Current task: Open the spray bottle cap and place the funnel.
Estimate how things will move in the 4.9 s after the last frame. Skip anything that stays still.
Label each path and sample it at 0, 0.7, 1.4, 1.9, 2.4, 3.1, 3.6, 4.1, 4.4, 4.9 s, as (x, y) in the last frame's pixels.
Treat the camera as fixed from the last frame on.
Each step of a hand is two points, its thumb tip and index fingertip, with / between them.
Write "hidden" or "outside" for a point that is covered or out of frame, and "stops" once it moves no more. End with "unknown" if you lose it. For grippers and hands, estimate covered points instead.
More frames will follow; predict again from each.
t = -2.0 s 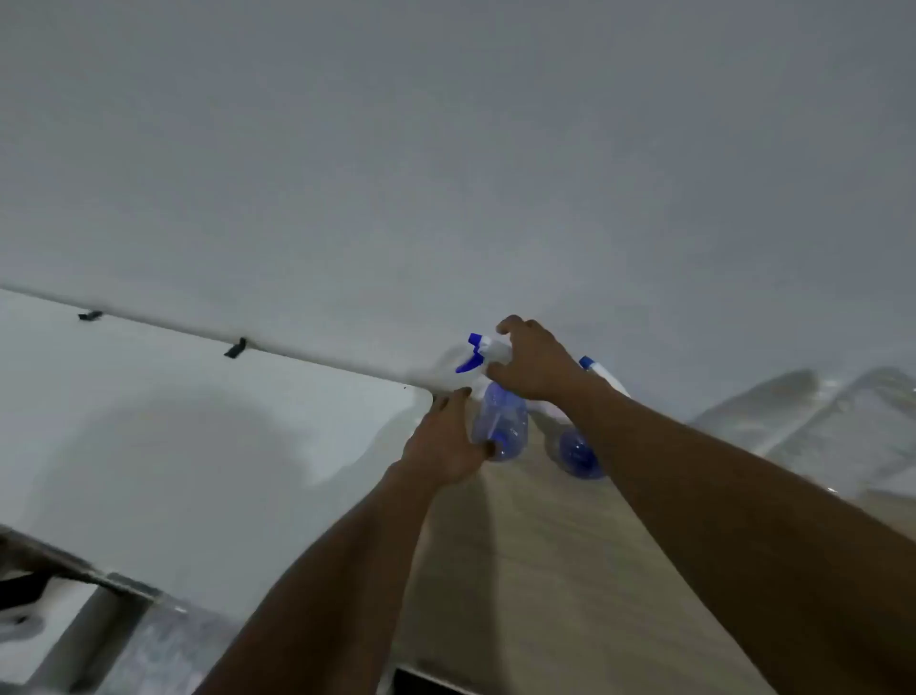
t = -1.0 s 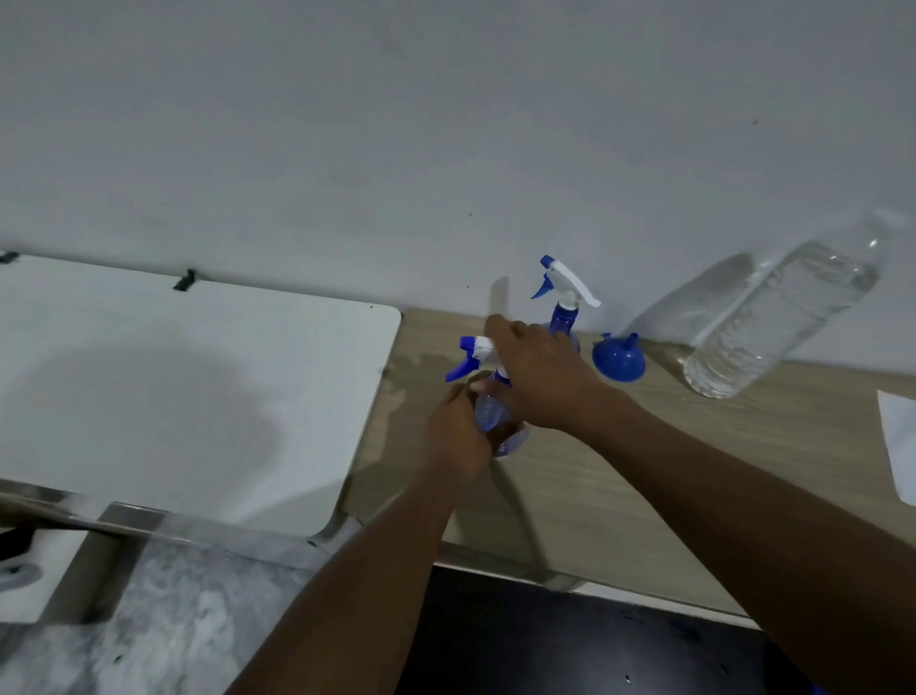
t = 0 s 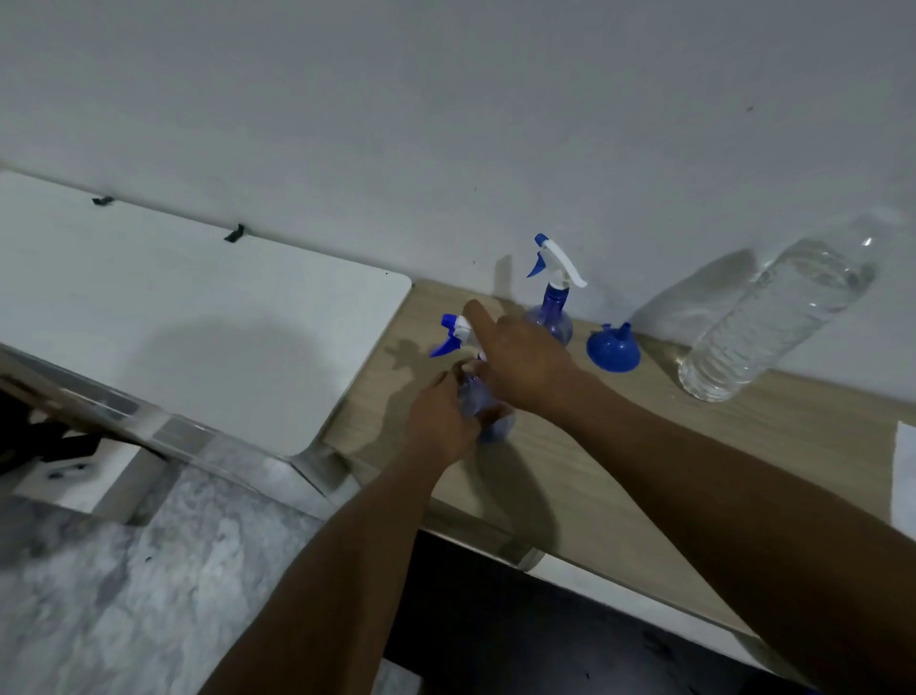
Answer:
tapered translucent blue spray bottle: (484, 403) (484, 401) (486, 400) (484, 397) (485, 393) (489, 378) (494, 383) (496, 388) stops
white spray head with dark blue trigger: (462, 331) (468, 324) (528, 161) (526, 363) (529, 431) (539, 432) stops
blue plastic funnel: (613, 347) (613, 347) (613, 347) (613, 347) (613, 347) (602, 397) (535, 297) (500, 309) (501, 328) (501, 329)
left hand: (497, 407)/(476, 381) (488, 411)/(480, 393) (504, 412)/(481, 364) (507, 415)/(483, 367) (505, 412)/(482, 368) (507, 395)/(491, 354) (514, 399)/(492, 355) (509, 401)/(490, 364) (508, 404)/(487, 355) (489, 434)/(466, 407)
right hand: (470, 366)/(469, 318) (468, 364)/(470, 316) (539, 179)/(534, 189) (527, 370)/(533, 358) (533, 423)/(548, 390) (598, 408)/(621, 375) (523, 289)/(556, 273) (487, 338)/(531, 305) (485, 366)/(528, 322) (590, 377)/(627, 350)

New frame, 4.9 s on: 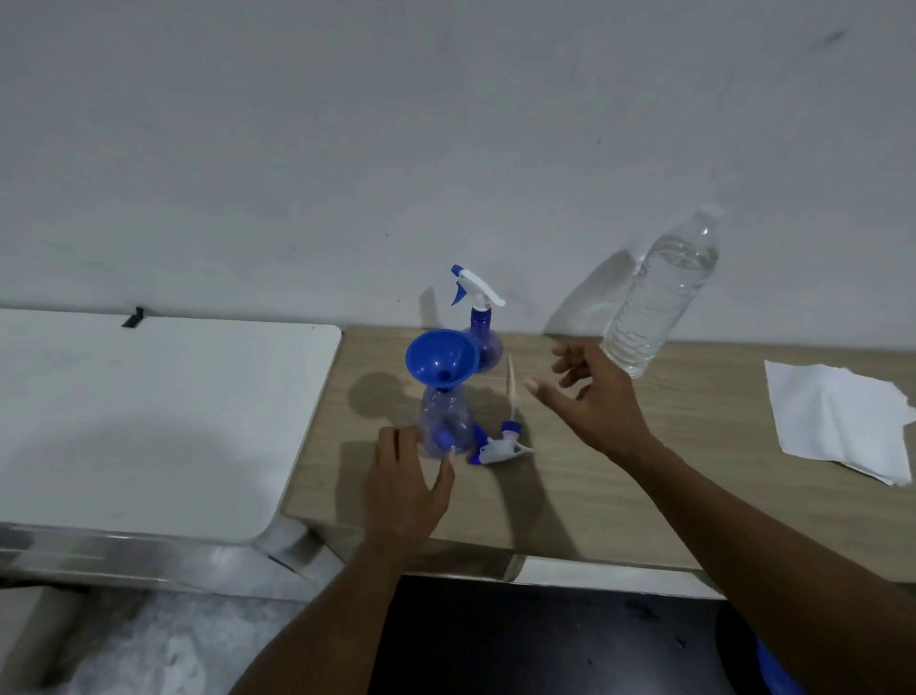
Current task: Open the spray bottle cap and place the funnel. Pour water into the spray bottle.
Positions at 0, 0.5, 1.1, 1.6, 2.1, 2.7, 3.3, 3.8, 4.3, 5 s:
large clear plastic water bottle: (663, 297) (663, 299) (664, 366) (625, 403) (624, 400) (622, 406) (627, 408) (603, 402) (587, 399) (585, 393)
small white bottle cap: (711, 212) (710, 202) (715, 265) (685, 318) (681, 319) (646, 469) (633, 482) stops
left hand: (451, 459)/(425, 440) (672, 382)/(637, 349) (730, 371)/(643, 314) (672, 431)/(616, 352) (671, 429)/(618, 352) (666, 440)/(614, 359) (617, 465)/(591, 388) (495, 475)/(484, 454) (461, 407)/(434, 378) (464, 407)/(445, 387)
right hand: (528, 385)/(552, 354) (684, 242)/(705, 202) (686, 263)/(710, 253) (650, 331)/(672, 312) (657, 334)/(658, 303) (643, 479)/(642, 464) (649, 462)/(623, 383) (577, 405)/(613, 352) (545, 408)/(559, 336) (536, 407)/(538, 325)

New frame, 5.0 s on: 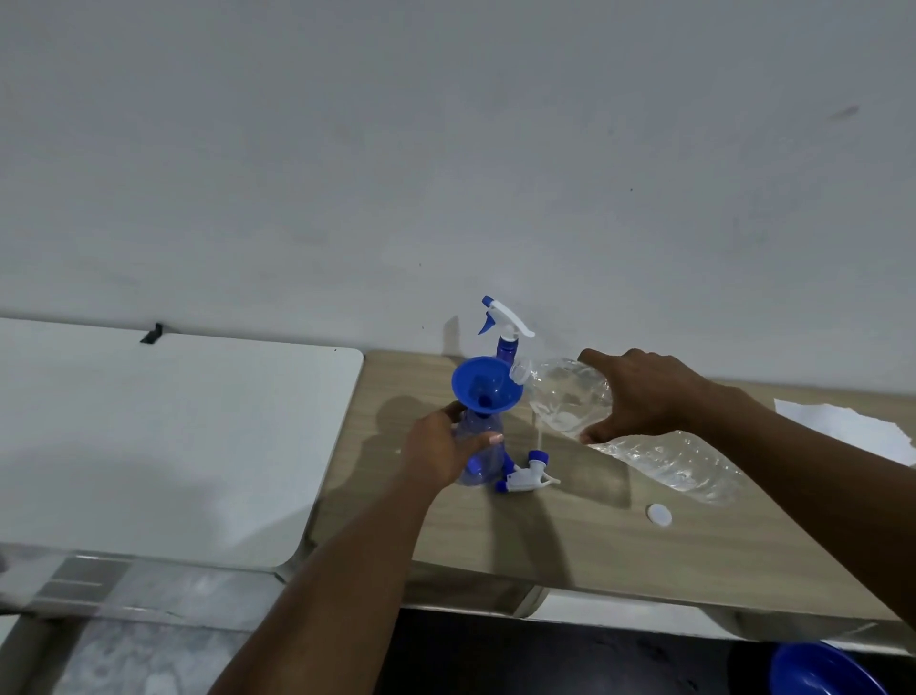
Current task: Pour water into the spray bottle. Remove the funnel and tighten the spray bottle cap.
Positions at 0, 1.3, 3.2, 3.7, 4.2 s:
tapered translucent blue spray bottle: (481, 447) (480, 448) (477, 453) (480, 453) (444, 446)
blue plastic funnel: (487, 385) (487, 385) (478, 382) (483, 379) (473, 410)
large clear plastic water bottle: (625, 426) (631, 415) (630, 395) stops
left hand: (501, 436)/(479, 414) (503, 435)/(479, 415) (495, 448)/(480, 426) (497, 438)/(478, 416) (456, 438)/(441, 405)
right hand: (578, 437)/(577, 357) (586, 426)/(583, 346) (458, 417)/(480, 344) (465, 416)/(478, 339) (481, 412)/(484, 405)

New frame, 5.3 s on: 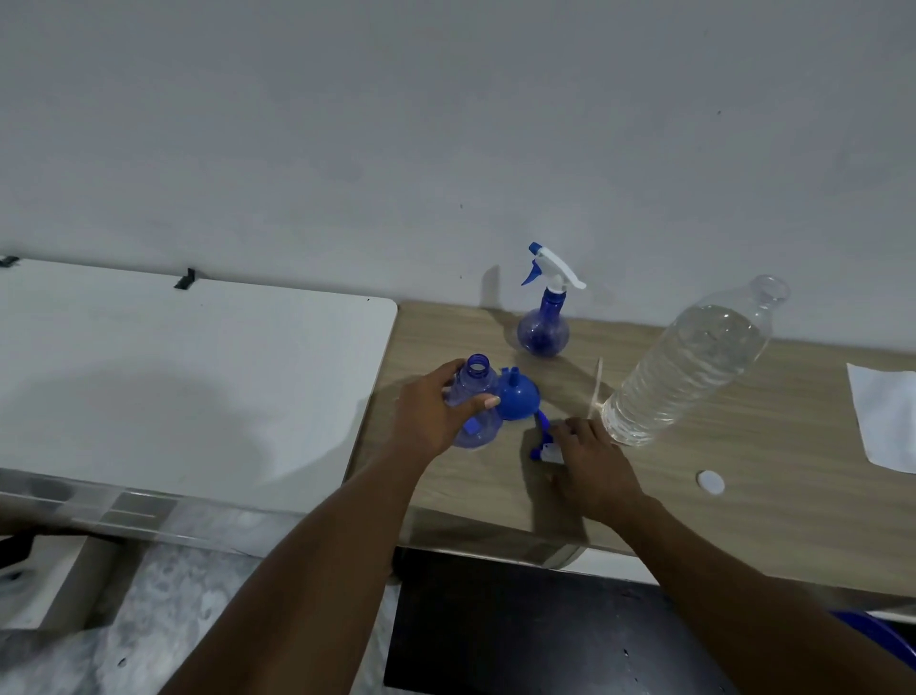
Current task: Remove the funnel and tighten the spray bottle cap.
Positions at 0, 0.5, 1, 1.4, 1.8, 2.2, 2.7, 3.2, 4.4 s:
tapered translucent blue spray bottle: (474, 403) (481, 407) (485, 411) (488, 411) (487, 411) (491, 411) (487, 418) (492, 423) (539, 469)
white spray head with dark blue trigger: (551, 449) (575, 292) (508, 262) (535, 233) (531, 222) (482, 318) (481, 345) (490, 349) (521, 372)
left hand: (493, 397)/(475, 365) (498, 402)/(480, 370) (506, 409)/(483, 375) (508, 408)/(482, 375) (511, 409)/(484, 374) (518, 408)/(487, 376) (505, 413)/(483, 385) (501, 421)/(485, 402) (546, 463)/(527, 440)
right hand: (551, 471)/(553, 427) (596, 292)/(576, 289) (527, 256)/(514, 260) (555, 228)/(542, 227) (563, 230)/(548, 217) (506, 318)/(492, 306) (487, 374)/(488, 342) (485, 389)/(493, 346) (489, 402)/(504, 361)

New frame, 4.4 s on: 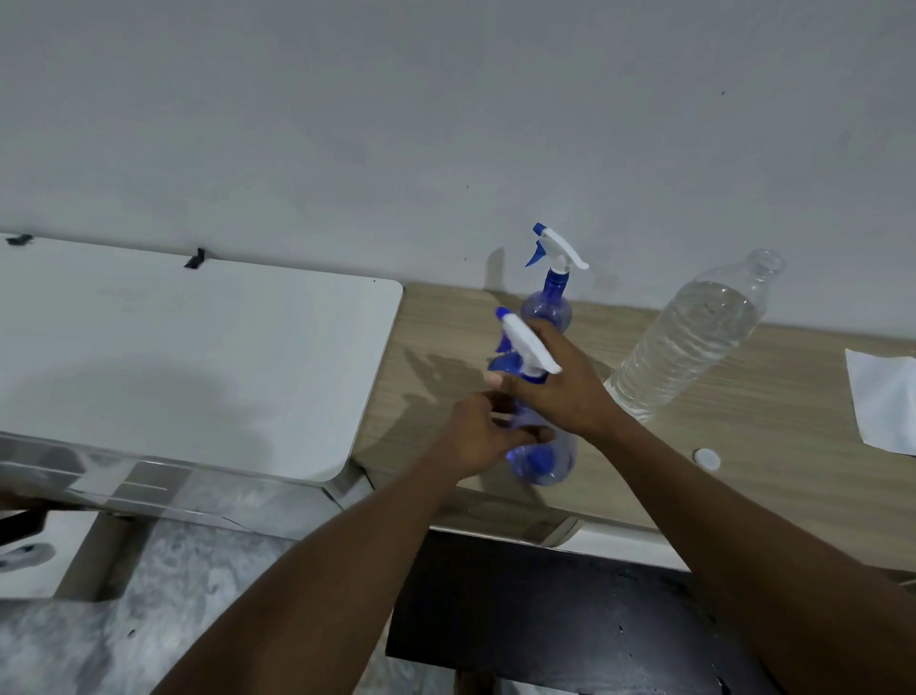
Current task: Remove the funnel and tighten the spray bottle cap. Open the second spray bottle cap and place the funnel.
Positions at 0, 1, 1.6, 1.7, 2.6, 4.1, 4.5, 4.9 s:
tapered translucent blue spray bottle: (540, 440) (638, 518) (467, 305) (455, 270) (486, 298) stops
white spray head with dark blue trigger: (524, 344) (559, 405) (482, 224) (476, 202) (483, 231) stops
round translucent blue spray bottle: (547, 307) (547, 307) (547, 307) (547, 307) (547, 307) (525, 417) (524, 423) (529, 424)
white spray head with lighter blue trigger: (557, 248) (557, 248) hidden hidden (544, 240) (513, 369) stops
left hand: (547, 434)/(529, 413) (419, 405)/(418, 377) (418, 333)/(417, 305) (424, 316)/(420, 288) (467, 306)/(460, 282) (520, 451)/(506, 407) (518, 449)/(503, 407) (529, 450)/(506, 405)
right hand: (493, 373)/(508, 334) (544, 420)/(552, 431) (489, 247)/(500, 240) (481, 221)/(491, 214) (546, 205)/(564, 188) (510, 397)/(517, 364) (513, 401)/(519, 363) (516, 408)/(518, 360)

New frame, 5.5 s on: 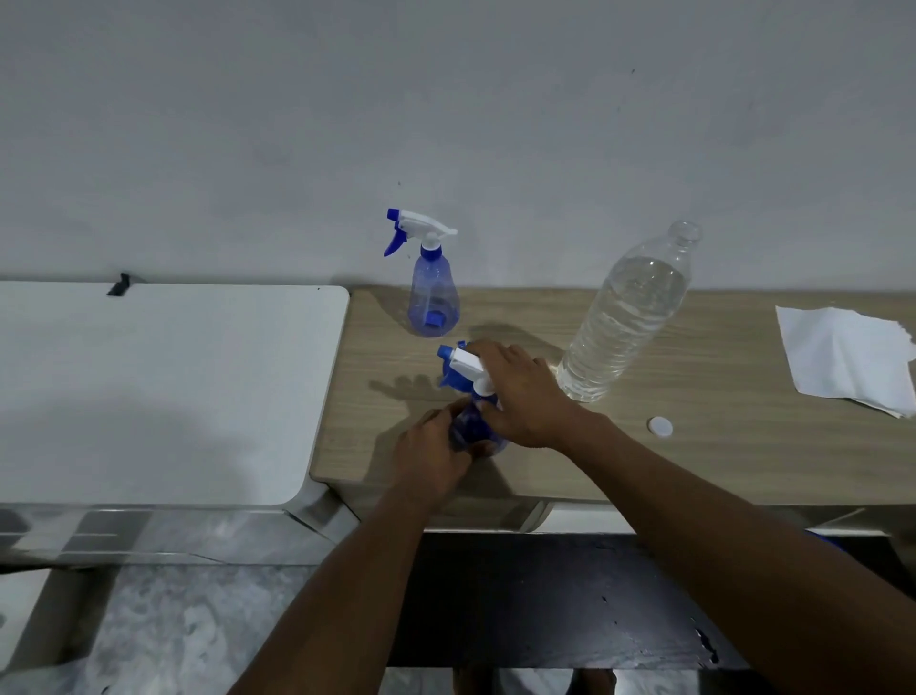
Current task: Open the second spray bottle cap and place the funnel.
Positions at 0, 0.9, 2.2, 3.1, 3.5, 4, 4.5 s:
round translucent blue spray bottle: (477, 428) (484, 424) (449, 421) (456, 420) (456, 420) (461, 419) (464, 418)
white spray head with lighter blue trigger: (467, 367) (476, 362) (503, 354) (514, 430) stops
blue plastic funnel: (457, 367) (457, 367) (457, 367) (461, 366) (466, 346) (456, 344) (464, 366)
left hand: (497, 444)/(469, 404) (494, 443)/(465, 400) (464, 443)/(438, 397) (463, 439)/(437, 392) (462, 439)/(436, 393) (470, 439)/(442, 394) (475, 437)/(455, 397)
right hand: (475, 406)/(469, 351) (464, 377)/(471, 369) (501, 369)/(510, 356) (471, 389)/(463, 355) (449, 357)/(468, 315) (449, 355)/(477, 336) (469, 415)/(487, 350)

